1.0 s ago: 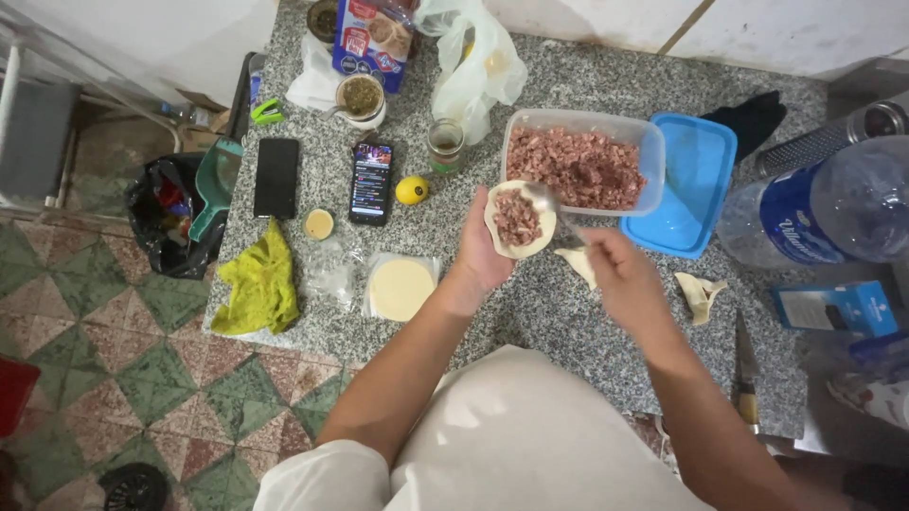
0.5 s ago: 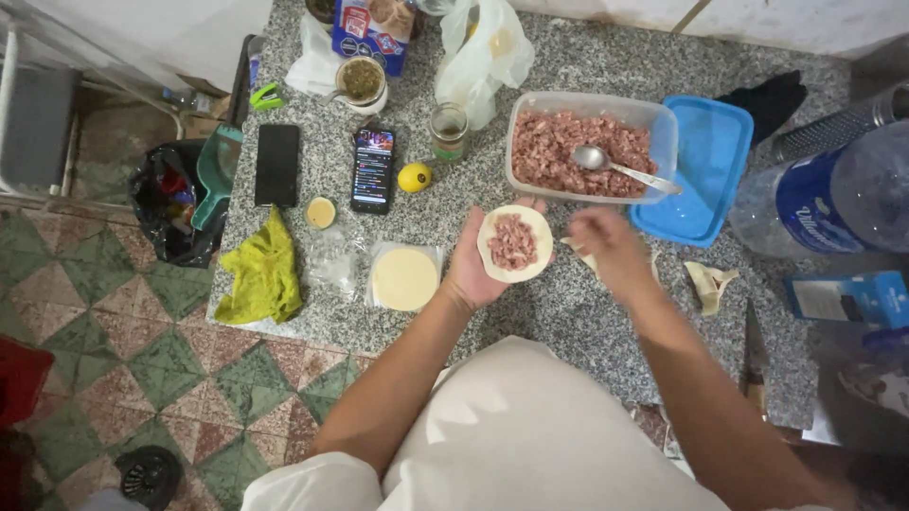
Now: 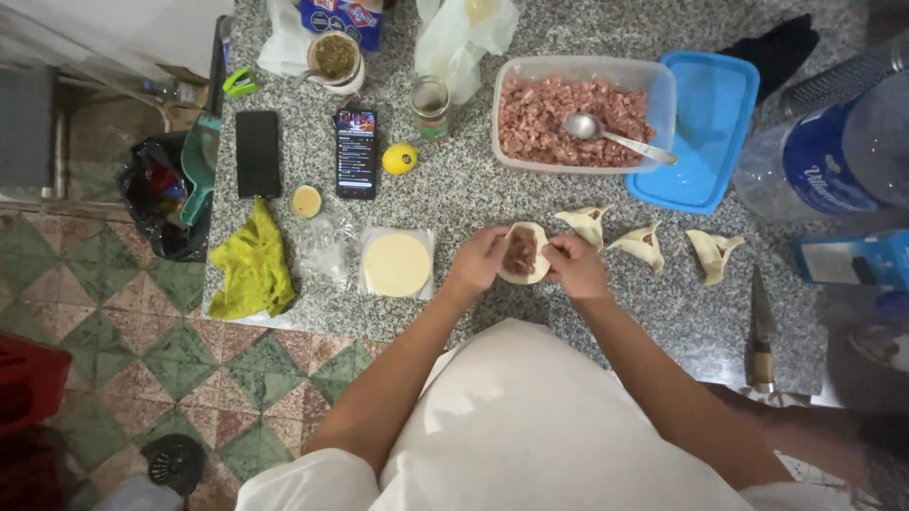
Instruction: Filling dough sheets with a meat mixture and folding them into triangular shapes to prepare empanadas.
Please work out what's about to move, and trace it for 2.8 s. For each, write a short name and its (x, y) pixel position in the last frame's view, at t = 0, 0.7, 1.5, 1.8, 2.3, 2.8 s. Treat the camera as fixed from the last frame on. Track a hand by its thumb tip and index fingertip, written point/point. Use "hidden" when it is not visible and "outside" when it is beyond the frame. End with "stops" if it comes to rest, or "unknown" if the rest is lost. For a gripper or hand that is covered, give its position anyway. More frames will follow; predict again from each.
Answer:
meat-filled empanada dough: (523, 253) (531, 253) (534, 252) (537, 253) (507, 253) (498, 251)
left hand: (507, 233)/(510, 225) (536, 249)/(528, 245) (525, 248)/(517, 256) (531, 247)/(526, 255) (504, 275)/(502, 263) (481, 246)/(490, 234)
right hand: (544, 245)/(548, 243) (537, 246)/(544, 240) (543, 257)/(546, 242) (543, 260)/(547, 253) (514, 242)/(515, 239) (526, 241)/(504, 221)

